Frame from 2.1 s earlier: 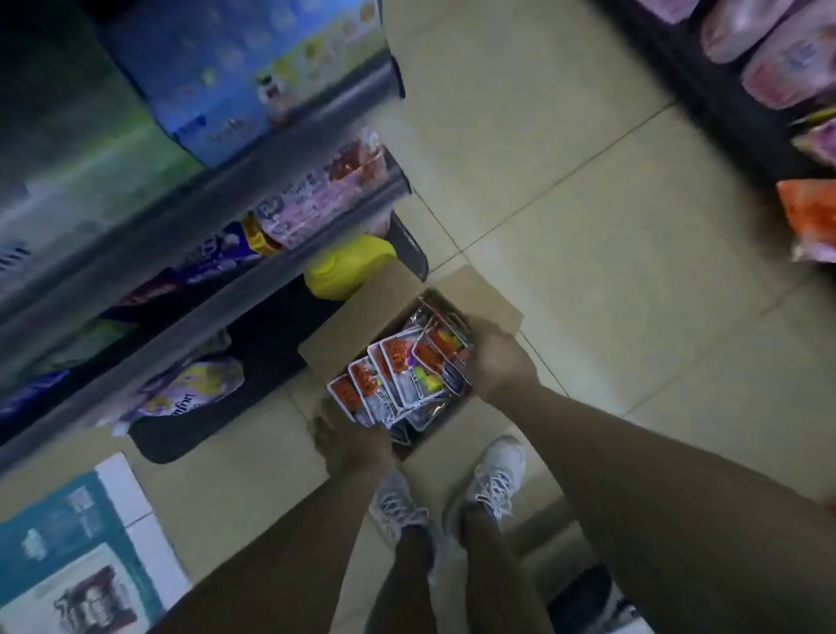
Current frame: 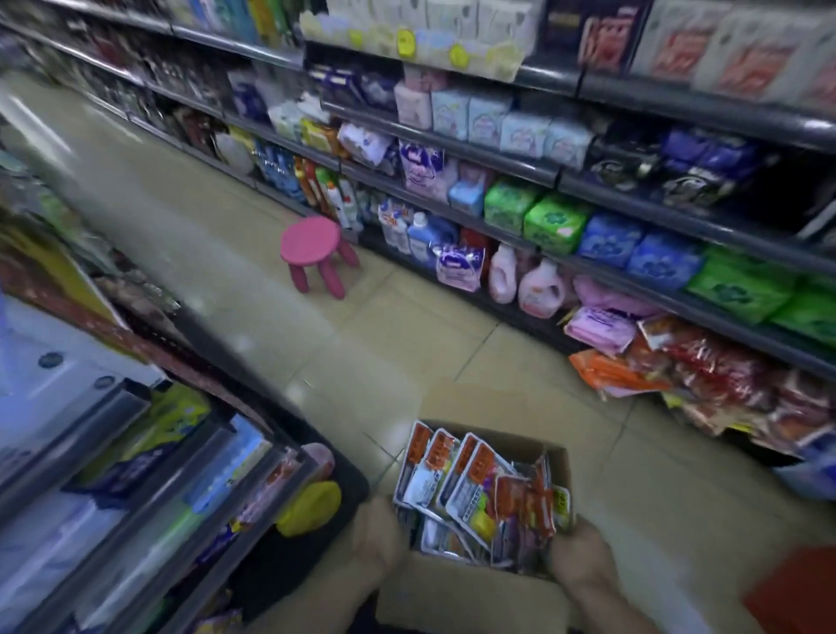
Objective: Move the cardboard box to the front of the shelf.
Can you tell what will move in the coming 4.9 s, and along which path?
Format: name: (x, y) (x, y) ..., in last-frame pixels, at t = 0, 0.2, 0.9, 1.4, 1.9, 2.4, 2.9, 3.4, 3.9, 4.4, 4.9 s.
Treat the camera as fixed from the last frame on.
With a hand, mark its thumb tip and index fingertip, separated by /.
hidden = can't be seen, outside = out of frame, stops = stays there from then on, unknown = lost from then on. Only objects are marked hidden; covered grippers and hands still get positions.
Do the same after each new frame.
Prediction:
open cardboard box: (481, 510) (493, 433) (422, 249) (329, 218) (250, 209) (197, 200) (171, 237) (172, 241) (213, 290) (247, 319) (245, 320)
left hand: (401, 516)/(399, 535) (415, 449)/(419, 454) (373, 270)/(374, 278) (304, 254)/(304, 260) (238, 247)/(240, 257) (203, 230)/(203, 242) (192, 265)/(200, 275) (202, 248)/(210, 253) (243, 295)/(240, 291) (272, 330)/(275, 332) (266, 329)/(268, 339)
right hand: (538, 521)/(545, 527) (550, 439)/(556, 450) (464, 243)/(470, 249) (371, 191)/(372, 197) (282, 180)/(280, 178) (209, 172)/(212, 166) (170, 204)/(173, 208) (156, 225)/(160, 226) (203, 278)/(206, 276) (236, 304)/(239, 304) (237, 305)/(239, 307)

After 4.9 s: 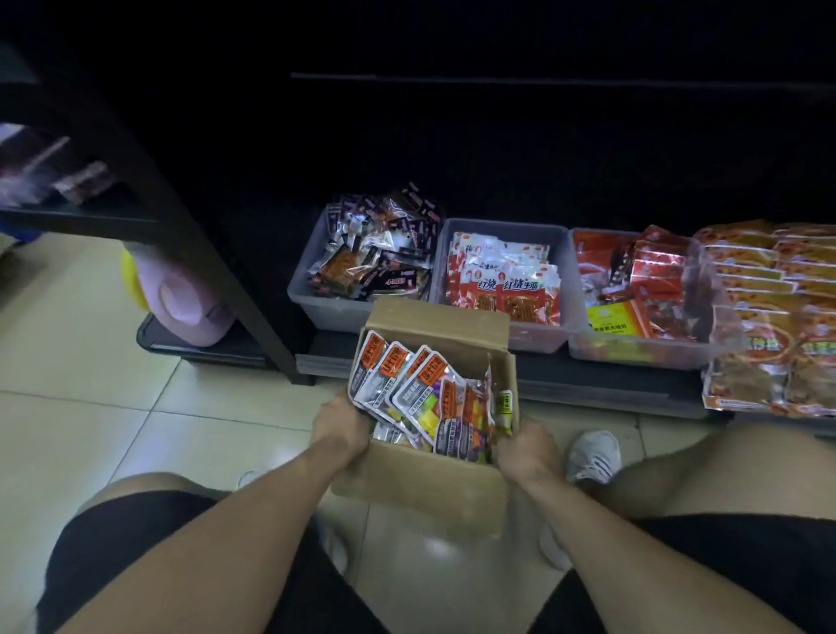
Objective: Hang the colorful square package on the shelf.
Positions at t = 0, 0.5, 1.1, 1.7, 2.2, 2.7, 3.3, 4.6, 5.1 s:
colorful square candy packet: (426, 395) (426, 395) (426, 395) (429, 388) (437, 386) (434, 388) (428, 378) (448, 355) (450, 327)
colorful square candy packet: hidden hidden hidden hidden hidden hidden hidden (440, 304) (436, 264)
colorful square candy packet: hidden hidden hidden hidden hidden hidden hidden (397, 351) (387, 316)
left hand: (352, 411)/(348, 402) (355, 410)/(350, 398) (395, 405)/(362, 339) (412, 397)/(405, 375) (425, 394)/(422, 361) (420, 395)/(417, 364) (408, 358)/(407, 355) (386, 306)/(382, 301) (408, 290)/(414, 289)
right hand: (496, 434)/(495, 436) (489, 417)/(496, 419) (447, 408)/(457, 363) (442, 409)/(441, 338) (493, 384)/(453, 364) (479, 395)/(446, 383) (466, 405)/(459, 389) (445, 334)/(451, 318) (441, 291)/(454, 282)

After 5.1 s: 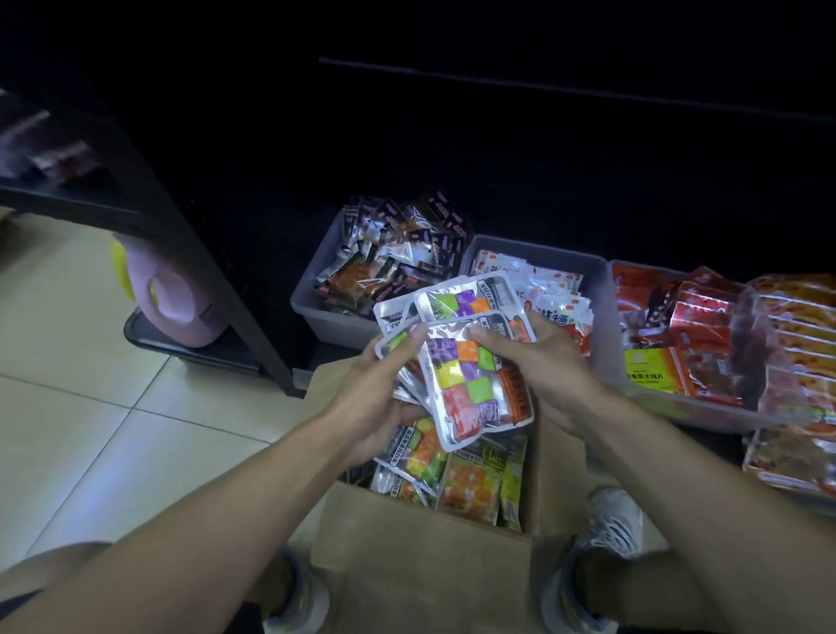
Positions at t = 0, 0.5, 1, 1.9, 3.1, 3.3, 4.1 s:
colorful square candy packet: (477, 379) (481, 363) (475, 372) (475, 292) hidden hidden hidden
colorful square candy packet: (468, 301) (459, 288) (433, 319) (426, 237) hidden hidden hidden
colorful square candy packet: (402, 359) (394, 340) (384, 339) (401, 277) outside outside outside
left hand: (432, 334)/(437, 327) (433, 330)/(424, 315) (436, 330)/(399, 294) (436, 276)/(400, 240) unknown
right hand: (471, 336)/(484, 320) (469, 368)/(477, 320) (466, 371)/(490, 341) (470, 253)/(507, 288) unknown

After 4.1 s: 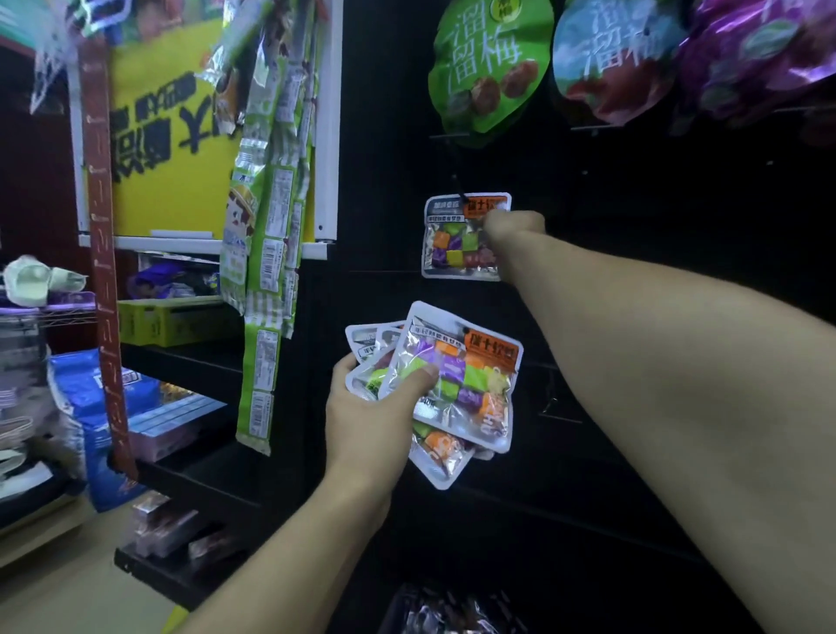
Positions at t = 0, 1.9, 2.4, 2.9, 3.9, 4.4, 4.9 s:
colorful square candy packet: (465, 237) (456, 272) hidden hidden hidden hidden hidden
colorful square candy packet: (453, 375) (447, 213) (462, 222) (476, 232) (517, 240) (517, 240) hidden
colorful square candy packet: (421, 425) (438, 421) (442, 410) (444, 405) (516, 324) (457, 214) (460, 224)
colorful square candy packet: hidden hidden hidden hidden (489, 432) (444, 401) (434, 394)
colorful square candy packet: hidden hidden hidden hidden (414, 351) (424, 334) (416, 329)
left hand: (435, 373)/(396, 348) (449, 378)/(398, 336) (450, 371)/(403, 338) (448, 366)/(400, 339) (497, 392)/(421, 341) (451, 388)/(401, 340) (440, 384)/(404, 356)
right hand: (479, 225)/(484, 230) (497, 200)/(490, 185) unknown

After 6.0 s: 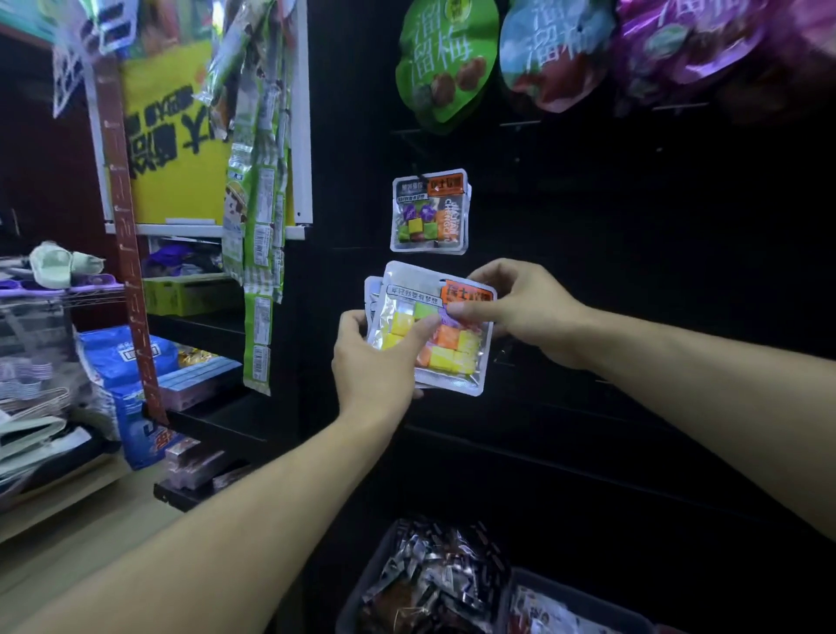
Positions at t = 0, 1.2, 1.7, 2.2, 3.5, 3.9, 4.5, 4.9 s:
colorful square candy packet: (434, 327) (411, 197) (420, 211) (422, 214) (428, 250) (428, 250) hidden hidden
colorful square candy packet: (375, 301) (382, 326) (394, 340) (393, 335) (412, 200) (415, 212) (429, 216) hidden
left hand: (437, 310)/(394, 319) (377, 315)/(359, 318) (392, 333)/(374, 334) (386, 325)/(368, 328) (417, 258)/(387, 197) (420, 265)/(396, 204) (439, 308)/(422, 262) (458, 600)/(460, 578)
right hand: (445, 312)/(463, 293) (427, 163)/(441, 158) (440, 176)/(444, 164) (455, 205)/(463, 202) (445, 163)/(443, 162) unknown

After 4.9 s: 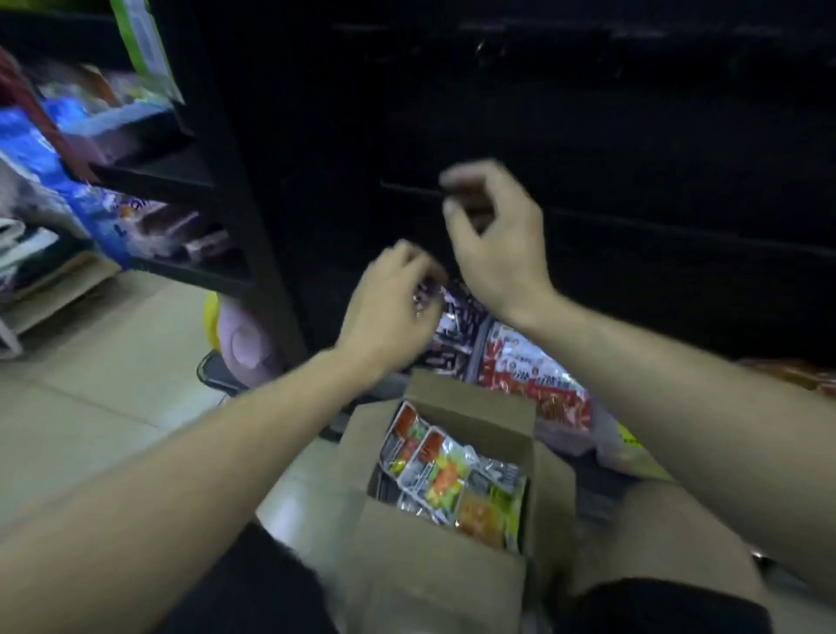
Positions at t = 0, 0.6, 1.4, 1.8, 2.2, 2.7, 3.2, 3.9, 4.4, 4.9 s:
colorful square candy packet: (440, 476) (444, 469) (453, 449) (436, 456) (443, 436) (478, 418) (447, 430) (406, 434) (400, 422) (401, 424)
colorful square candy packet: (404, 441) (412, 432) (461, 427) (446, 416) (447, 394) (426, 404) (437, 391) (410, 402) (399, 390) (396, 390)
packet of round orange candies: (483, 512) (483, 512) (483, 512) (483, 512) (483, 512) (483, 512) (483, 512) (470, 507) (466, 503) hidden
left hand: (432, 298)/(435, 282) (427, 480)/(401, 416) (450, 466)/(445, 453) (432, 461)/(427, 441) (439, 446)/(434, 424) (426, 410)/(421, 399) (439, 436)/(434, 414) (388, 440)/(399, 416) (384, 427)/(391, 408) (385, 429)/(391, 407)
right hand: (456, 204)/(446, 183) (488, 512)/(469, 444) (466, 463)/(468, 456) (473, 471)/(474, 454) (464, 442)/(472, 440) (498, 392)/(493, 394) (469, 425)/(475, 417) (465, 501)/(449, 458) (454, 495)/(463, 475) (455, 487)/(448, 484)

